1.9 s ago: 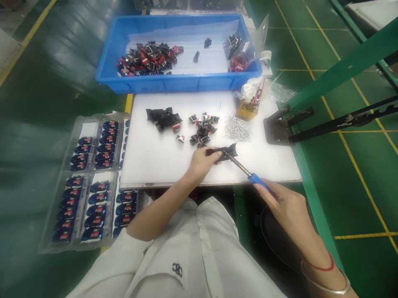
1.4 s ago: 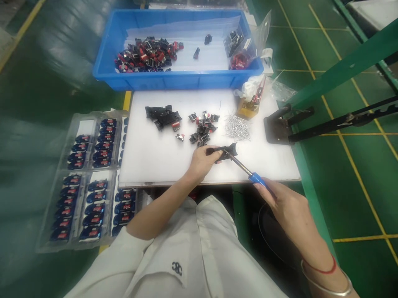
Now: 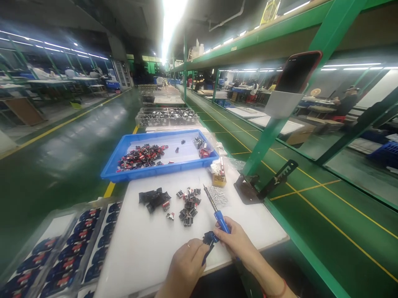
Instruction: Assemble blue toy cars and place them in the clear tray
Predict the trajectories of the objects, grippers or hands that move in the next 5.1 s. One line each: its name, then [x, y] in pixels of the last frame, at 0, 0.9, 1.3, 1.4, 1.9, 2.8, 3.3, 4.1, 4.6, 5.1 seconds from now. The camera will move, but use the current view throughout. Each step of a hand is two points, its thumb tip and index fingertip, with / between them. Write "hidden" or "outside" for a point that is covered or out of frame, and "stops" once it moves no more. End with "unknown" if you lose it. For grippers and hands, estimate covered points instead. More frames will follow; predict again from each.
blue-handled soldering iron: [218, 214] [210, 221] [207, 216] [202, 216] [194, 213] [206, 208] [216, 204] [216, 200] [225, 202] [205, 198]
blue toy car with black underside: [206, 244] [189, 241] [180, 240] [182, 242] [183, 242] [181, 244] [173, 241] stops
left hand: [196, 253]/[210, 252] [182, 246]/[179, 234] [176, 242]/[171, 232] [177, 244]/[172, 233] [177, 246]/[173, 234] [175, 248]/[172, 235] [169, 246]/[163, 234] [170, 244]/[166, 233] stops
right hand: [212, 230]/[216, 229] [201, 233]/[208, 237] [202, 230]/[207, 232] [199, 230]/[205, 230] [194, 226]/[197, 225] [202, 219]/[205, 220] [212, 212]/[212, 212] [217, 208]/[219, 212] [223, 209]/[223, 210] [199, 207]/[201, 207]

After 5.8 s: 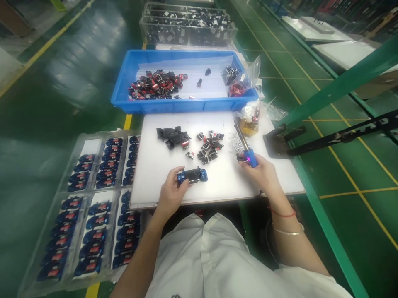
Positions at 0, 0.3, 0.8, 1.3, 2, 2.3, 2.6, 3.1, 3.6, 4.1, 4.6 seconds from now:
blue-handled soldering iron: [248, 154] [241, 163] [244, 162] [242, 170] [242, 175] [241, 176] [237, 176] [234, 177] [233, 172] [228, 169] [236, 169]
blue toy car with black underside: [192, 175] [192, 175] [194, 175] [212, 178] [216, 181] [216, 180] [215, 179] [213, 179] [212, 181] [212, 181] [209, 173]
small red and black car part: [241, 157] [239, 160] [236, 165] [224, 176] [224, 176] [223, 176] [221, 176] [219, 176] [218, 181] hidden hidden
left hand: [188, 179]/[184, 168] [188, 179]/[184, 169] [190, 180]/[184, 169] [209, 184]/[206, 168] [219, 191]/[220, 175] [219, 190]/[219, 174] [217, 189]/[216, 173] [217, 190]/[213, 171] [212, 186]/[211, 170] [216, 189]/[214, 182] [216, 176]/[212, 173]
right hand: [241, 162]/[240, 157] [239, 171]/[238, 169] [238, 167]/[238, 166] [226, 177]/[226, 176] [225, 180]/[227, 178] [224, 180]/[226, 178] [223, 180]/[223, 178] [221, 180]/[221, 179] [220, 183]/[219, 181] [214, 184]/[214, 183] [223, 174]/[220, 169]

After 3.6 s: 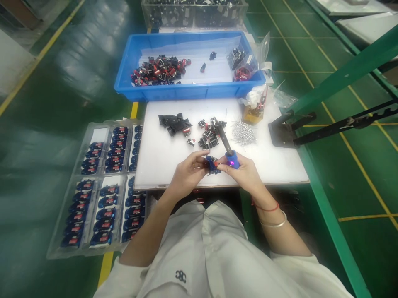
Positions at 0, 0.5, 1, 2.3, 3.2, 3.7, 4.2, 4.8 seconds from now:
blue-handled soldering iron: [231, 156] [226, 153] [235, 154] [233, 147] [254, 185] [247, 187] [247, 186] [251, 185]
blue toy car with black underside: [210, 165] [210, 164] [208, 157] [212, 158] [215, 155] stops
left hand: [210, 169]/[210, 154] [213, 172]/[212, 166] [214, 160]/[211, 158] [213, 158]/[212, 154] stops
right hand: [217, 165]/[217, 165] [211, 166]/[212, 167] [221, 159]/[219, 155] [224, 155]/[221, 152] [254, 191]/[250, 189] [248, 192]/[244, 189] [250, 190]/[245, 188] [254, 190]/[249, 188]

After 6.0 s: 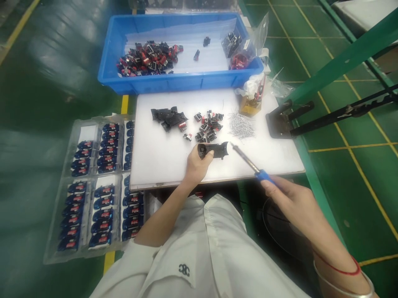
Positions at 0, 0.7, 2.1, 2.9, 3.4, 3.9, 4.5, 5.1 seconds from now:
blue-handled soldering iron: [261, 175] [247, 142] hidden hidden hidden [222, 151] [251, 150] [285, 139]
blue toy car with black underside: [213, 150] [229, 169] [82, 170] [91, 142] [90, 141] [85, 137] stops
blue toy car with black underside: [162, 114] [162, 114] [162, 114] [162, 114] [162, 114] [162, 114] [162, 114] [158, 123]
left hand: [211, 152]/[210, 147] [226, 174]/[239, 167] [77, 174]/[73, 169] [82, 141]/[83, 140] [81, 137]/[81, 135] [132, 118]/[138, 113] [155, 120]/[160, 120] [159, 129]/[154, 118]
right hand: [261, 181]/[259, 187] [237, 151]/[234, 150] unknown

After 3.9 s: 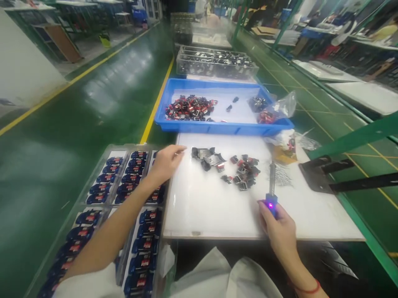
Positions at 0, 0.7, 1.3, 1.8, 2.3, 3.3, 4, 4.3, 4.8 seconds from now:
blue-handled soldering iron: [271, 199] [308, 205] [334, 194] stops
blue toy car with black underside: [202, 153] [208, 153] [203, 160] [223, 178] [250, 193] [268, 202] stops
left hand: [179, 153]/[184, 148] [202, 158]/[205, 157] [205, 167]/[199, 155] [228, 185]/[217, 169] [251, 199]/[242, 183] [265, 208]/[257, 190] [265, 212]/[259, 196] stops
right hand: [257, 201]/[257, 206] [300, 209]/[288, 210] [337, 204]/[329, 200] [300, 191]/[295, 190] [293, 188]/[293, 190] [285, 218]/[277, 215] [281, 219]/[271, 218] stops

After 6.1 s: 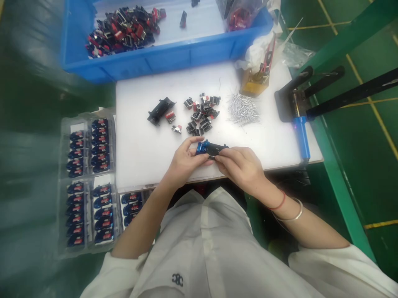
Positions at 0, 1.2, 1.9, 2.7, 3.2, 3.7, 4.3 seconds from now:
blue-handled soldering iron: [300, 123] [300, 123] [302, 122] [256, 172] [251, 171] [250, 171] [262, 139]
blue toy car with black underside: [211, 149] [216, 163] [211, 147] [210, 147] [210, 147] [209, 147] [214, 153]
left hand: [211, 155]/[205, 140] [218, 165]/[218, 154] [208, 146]/[205, 142] [208, 148]/[205, 138] [208, 148]/[205, 139] [208, 147]/[205, 139] [211, 157]/[214, 153]
right hand: [219, 160]/[216, 161] [225, 162]/[223, 161] [299, 133]/[298, 134] [262, 182]/[257, 175] [256, 180]/[251, 172] [255, 183]/[253, 171] [256, 147]/[255, 159]

